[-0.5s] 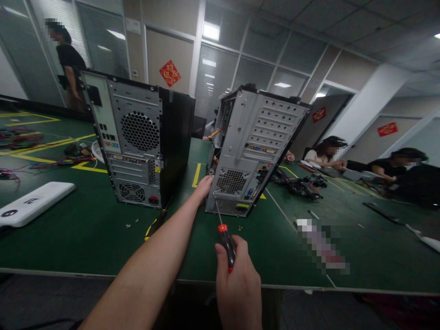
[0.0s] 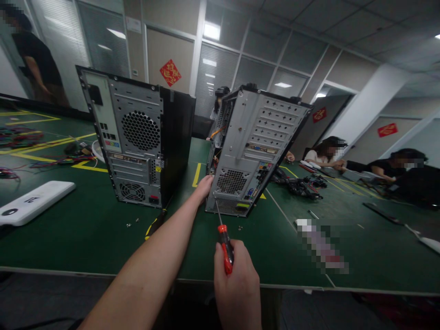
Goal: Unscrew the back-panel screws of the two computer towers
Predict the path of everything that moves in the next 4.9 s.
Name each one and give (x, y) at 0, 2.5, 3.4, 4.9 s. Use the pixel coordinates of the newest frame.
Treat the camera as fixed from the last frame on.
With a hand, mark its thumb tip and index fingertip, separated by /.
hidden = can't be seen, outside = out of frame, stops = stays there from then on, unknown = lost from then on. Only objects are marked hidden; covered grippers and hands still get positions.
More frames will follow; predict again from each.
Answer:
right hand: (222, 245)/(221, 250) (222, 247)/(227, 239) stops

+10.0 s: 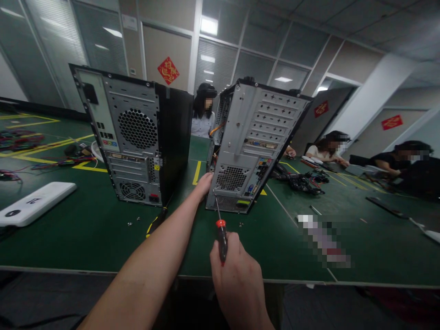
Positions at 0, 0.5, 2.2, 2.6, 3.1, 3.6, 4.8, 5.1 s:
red and black screwdriver: (221, 232) (223, 233) (301, 263) (308, 273) (303, 272) (296, 272) (292, 277) (294, 279)
small silver screw: (242, 224) (242, 224) (242, 224) (242, 224) (244, 222) (246, 221) (250, 226) (251, 227)
right hand: (220, 242)/(219, 249) (221, 241)/(222, 245) (301, 274)/(303, 273) (311, 287)/(313, 284) (305, 288)/(307, 284) (300, 285)/(300, 283) (297, 293)/(295, 286) (298, 294)/(296, 288)

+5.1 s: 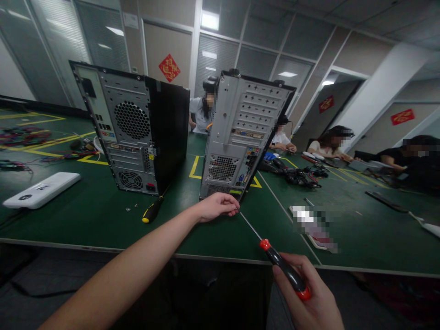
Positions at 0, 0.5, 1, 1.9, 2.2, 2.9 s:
red and black screwdriver: (273, 254) (273, 254) (272, 255) (262, 247) (270, 245) (255, 239)
small silver screw: (239, 212) (239, 211) (238, 213) (237, 205) (246, 206) (238, 207)
left hand: (240, 207)/(239, 208) (241, 208)/(239, 209) (240, 210)/(239, 211) (239, 200)/(239, 201) (233, 197)/(231, 203) (222, 217)/(224, 218)
right hand: (275, 265)/(275, 262) (277, 265)/(277, 263) (276, 266)/(275, 262) (264, 258)/(262, 256) (269, 255)/(269, 256) (255, 248)/(256, 248)

